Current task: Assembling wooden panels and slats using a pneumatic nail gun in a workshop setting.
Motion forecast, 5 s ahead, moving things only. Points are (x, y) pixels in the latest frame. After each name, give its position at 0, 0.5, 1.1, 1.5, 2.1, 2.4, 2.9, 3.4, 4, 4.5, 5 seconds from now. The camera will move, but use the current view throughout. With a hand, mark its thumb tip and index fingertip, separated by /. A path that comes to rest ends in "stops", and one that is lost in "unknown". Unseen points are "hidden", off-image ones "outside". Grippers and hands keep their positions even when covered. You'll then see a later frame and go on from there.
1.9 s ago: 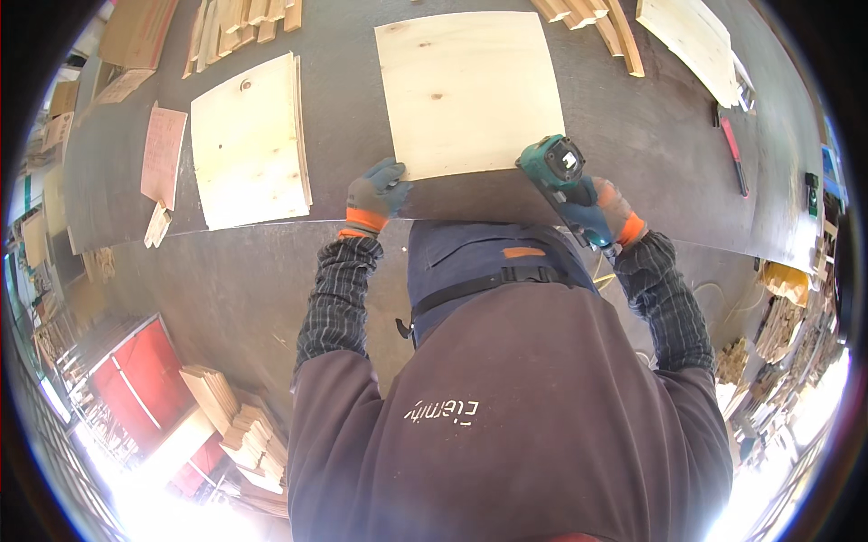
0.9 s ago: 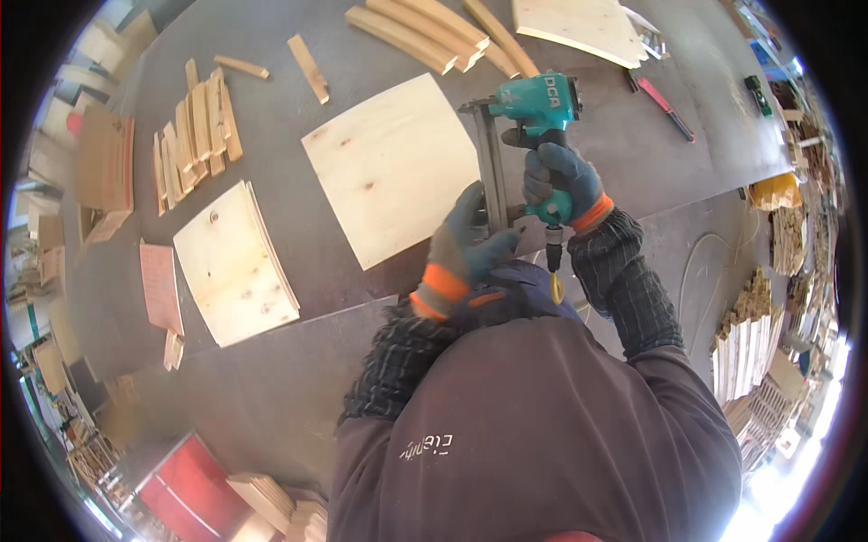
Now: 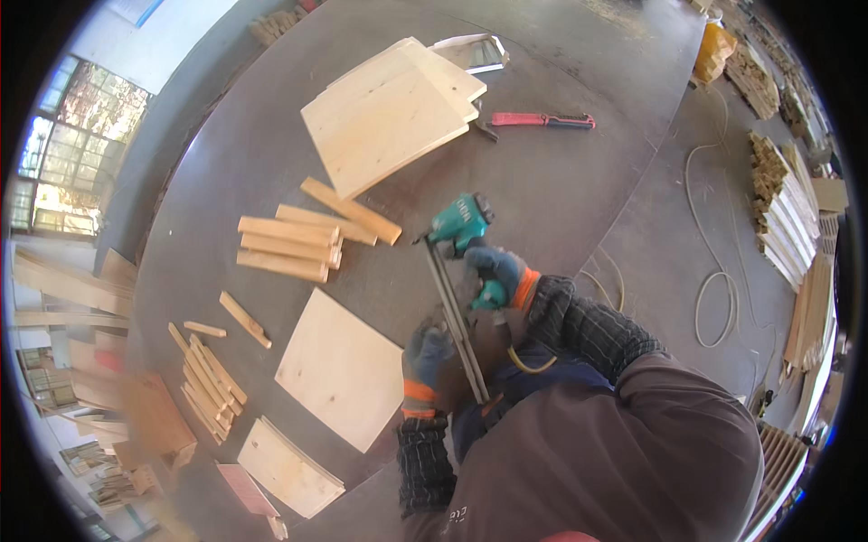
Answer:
teal pneumatic nail gun: (464, 264) (442, 253) (432, 265) (434, 263) (444, 253) (452, 245) (447, 252) (419, 283) (418, 279) (421, 279) (419, 301)
strip of metal staples: hidden hidden hidden hidden (480, 48) (496, 96) (462, 255) hidden hidden hidden hidden
left hand: (443, 329)/(445, 321) (421, 272)/(439, 274) (435, 291)/(439, 290) (438, 290)/(441, 282) (450, 278)/(447, 268) (463, 260)/(456, 249) (476, 254)/(471, 246) (451, 283)/(449, 273) (454, 282)/(451, 270) (458, 286)/(460, 282) (418, 290)/(430, 283)
right hand: (475, 255)/(470, 264) (508, 114)/(508, 116) (480, 67)/(484, 68) (482, 66)/(497, 64) (497, 57)/(492, 55) (521, 102)/(502, 97) (499, 247)/(475, 240) (462, 282)/(450, 270) (446, 292)/(456, 287) (445, 295)/(464, 281) (530, 349)/(509, 304)

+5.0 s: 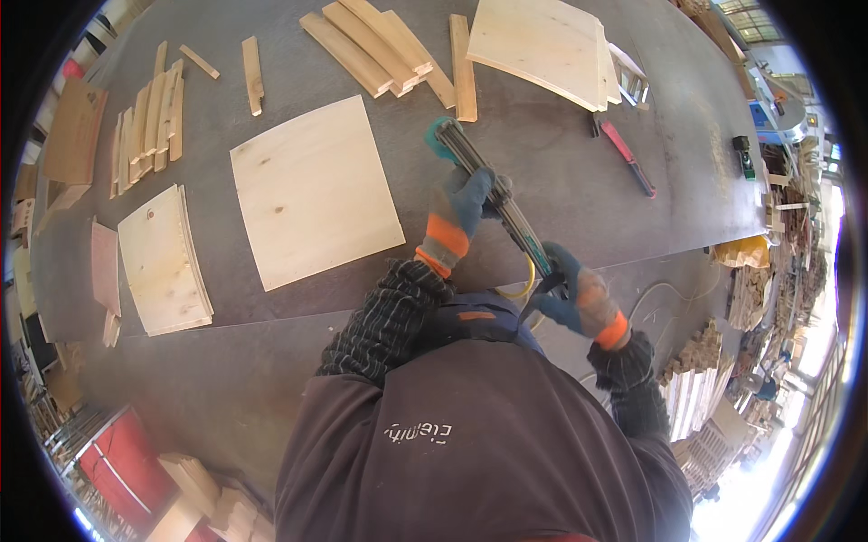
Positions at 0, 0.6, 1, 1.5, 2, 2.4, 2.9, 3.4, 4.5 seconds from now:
teal pneumatic nail gun: (481, 179) (482, 167) (484, 174) (467, 181) (464, 172) (451, 167) (446, 166) (466, 170) (529, 258)
left hand: (492, 170)/(499, 175) (476, 143)/(488, 153) (515, 181)/(519, 191) (496, 184)/(500, 196) (473, 183)/(486, 189) (446, 167)/(454, 169) (454, 166)/(463, 161) (482, 185)/(487, 179) (312, 278)/(294, 237)
right hand: (545, 295)/(552, 246) (555, 270)/(574, 236) (548, 240)/(560, 201) (513, 228)/(510, 201) (507, 203)/(500, 182) (492, 195)/(484, 177) (486, 187)/(479, 170) (523, 191)/(524, 164) (524, 294)/(521, 286)

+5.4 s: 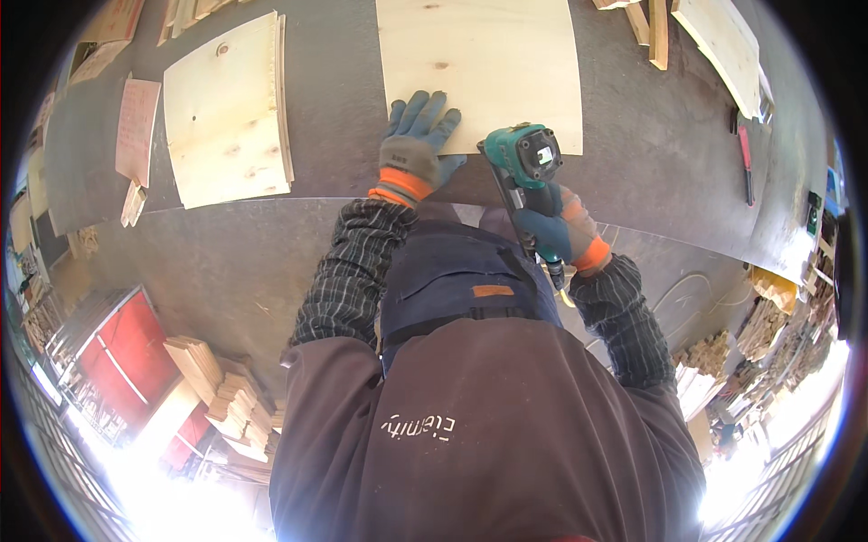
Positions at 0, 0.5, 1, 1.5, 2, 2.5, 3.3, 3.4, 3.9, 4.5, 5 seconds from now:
teal pneumatic nail gun: (526, 183) (542, 188) (571, 191) (593, 194) (638, 202) (669, 180) stops
square plywood panel: (480, 70) (480, 70) (480, 70) (480, 70) (480, 70) (483, 63) (497, 76) (500, 76) (521, 92) (528, 89) (525, 85)
left hand: (462, 158)/(459, 116) (461, 156)/(457, 116) (461, 157)/(456, 115) (459, 157)/(456, 117) (455, 158)/(453, 116) (399, 141)/(376, 125) (425, 141)/(419, 123) (423, 142)/(418, 124) (432, 148)/(422, 131) outside outside
right hand: (526, 218)/(520, 204) (542, 219)/(534, 197) (565, 219)/(559, 195) (589, 223)/(581, 197) (625, 223)/(625, 197) (663, 192)/(680, 174) (577, 165)/(587, 146) (579, 168)/(589, 150) (576, 199)/(602, 164) (588, 201)/(607, 158) (587, 206)/(605, 162)

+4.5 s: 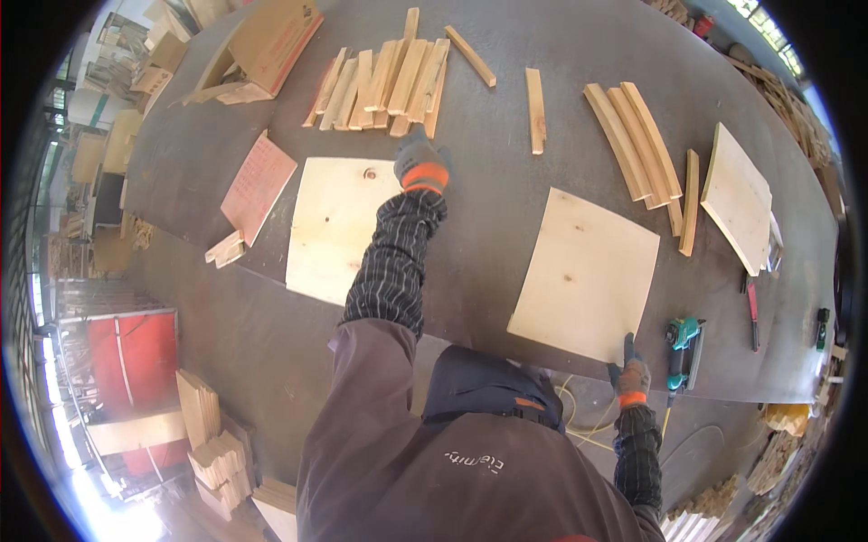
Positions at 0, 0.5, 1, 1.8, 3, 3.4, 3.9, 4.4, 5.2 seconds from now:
square plywood panel: (587, 278) (586, 275) (586, 275) (586, 275) (586, 275) (586, 275) (594, 281) (599, 281) (620, 280)
knotty wooden slat: hidden (428, 83) (488, 135) (500, 222) (492, 134) stops
pale wooden slat: hidden hidden (435, 76) (435, 76) (459, 91) (522, 245) (535, 270) (529, 252) (589, 308)
left hand: (447, 149)/(421, 132) (428, 116)/(414, 115) (478, 188)/(493, 183) (493, 283)/(518, 274) (452, 127)/(452, 126) (504, 298)/(510, 293) (514, 314)/(526, 309) (519, 301)/(525, 297) (569, 317)/(577, 312)
right hand: (616, 367)/(636, 332) (615, 370)/(634, 336) (614, 370)/(634, 335) (611, 366)/(631, 331) (613, 375)/(633, 339) (593, 364)/(619, 327) (557, 338)/(562, 308) (550, 341)/(565, 307) (579, 343)/(604, 315)

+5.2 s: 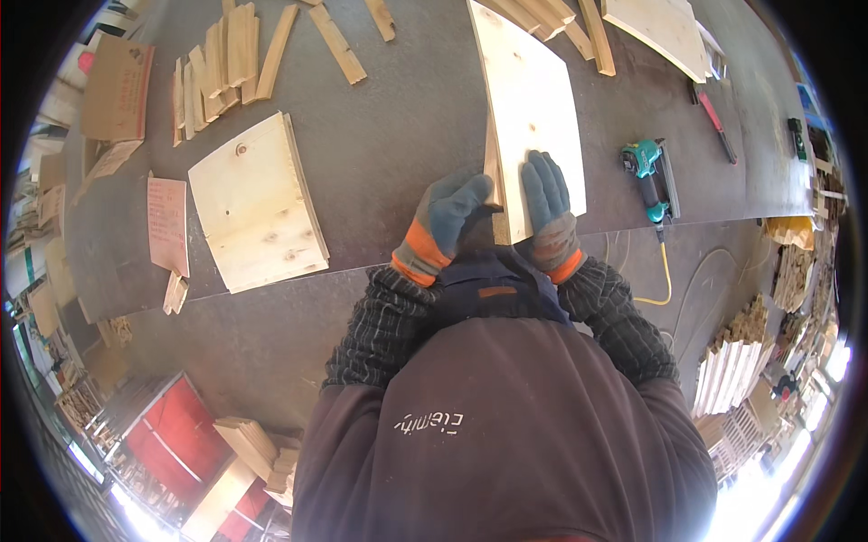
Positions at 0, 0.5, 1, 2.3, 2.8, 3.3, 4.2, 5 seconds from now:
teal pneumatic nail gun: (650, 178) (650, 178) (650, 178) (650, 178) (659, 181) (559, 216) (586, 203) (557, 130)
square plywood panel: (533, 119) (528, 128) (528, 134) (514, 136) (515, 137) (514, 132) (517, 153) (522, 170)
pale wooden slat: (492, 160) (503, 133) (534, 136) (527, 147) (475, 149) (458, 150) (466, 162) (492, 174)
left hand: (485, 182)/(499, 173) (495, 182)/(503, 174) (503, 190)/(506, 183) (475, 165)/(464, 196) (464, 171)/(464, 190) (478, 171)/(478, 195) (472, 178)/(489, 187) (483, 178)/(498, 190)
right hand: (517, 206)/(528, 164) (516, 213)/(525, 168) (525, 211)/(527, 171) (608, 199)/(635, 163) (651, 192)/(652, 178) (577, 245)/(554, 229) (600, 230)/(583, 219) (570, 151)/(565, 160)

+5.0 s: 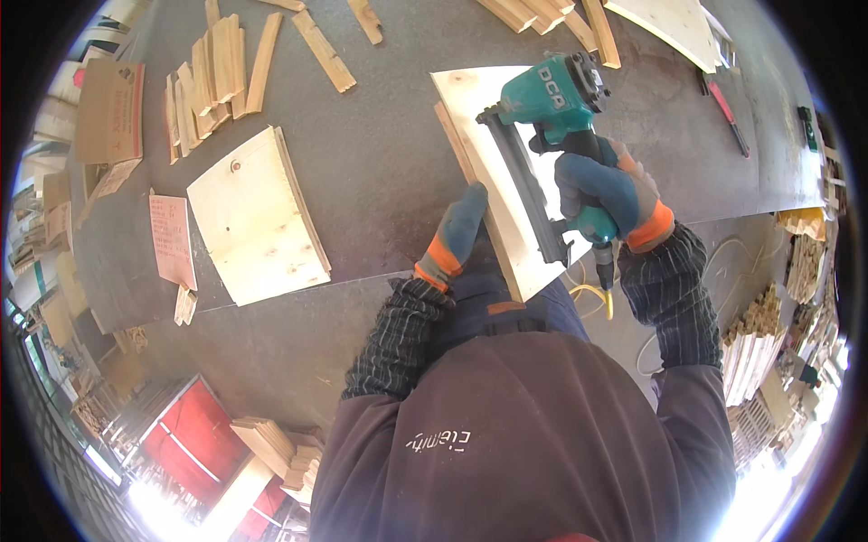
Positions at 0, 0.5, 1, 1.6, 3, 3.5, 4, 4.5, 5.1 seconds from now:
teal pneumatic nail gun: (553, 142) (543, 129) (542, 123) (533, 123) (484, 129) (490, 163) (498, 193) (522, 222) (661, 156)
square plywood panel: (522, 176) (527, 177) (527, 179) (524, 180) (545, 133) (544, 131) (545, 131) (537, 131) (535, 139)
left hand: (481, 187)/(499, 197) (485, 185)/(509, 211) (484, 192)/(503, 208) (503, 199)/(489, 230) (485, 238)/(463, 222) (486, 236)/(461, 221) (485, 236)/(462, 220) (486, 236)/(464, 224) (324, 101)/(305, 100)
right hand: (569, 166)/(564, 173) (559, 151)/(554, 155) (558, 146)/(552, 153) (548, 144)/(545, 155) (490, 140)/(489, 139) (499, 175)/(498, 176) (508, 213)/(504, 203) (539, 239)/(532, 222) (665, 168)/(667, 151)

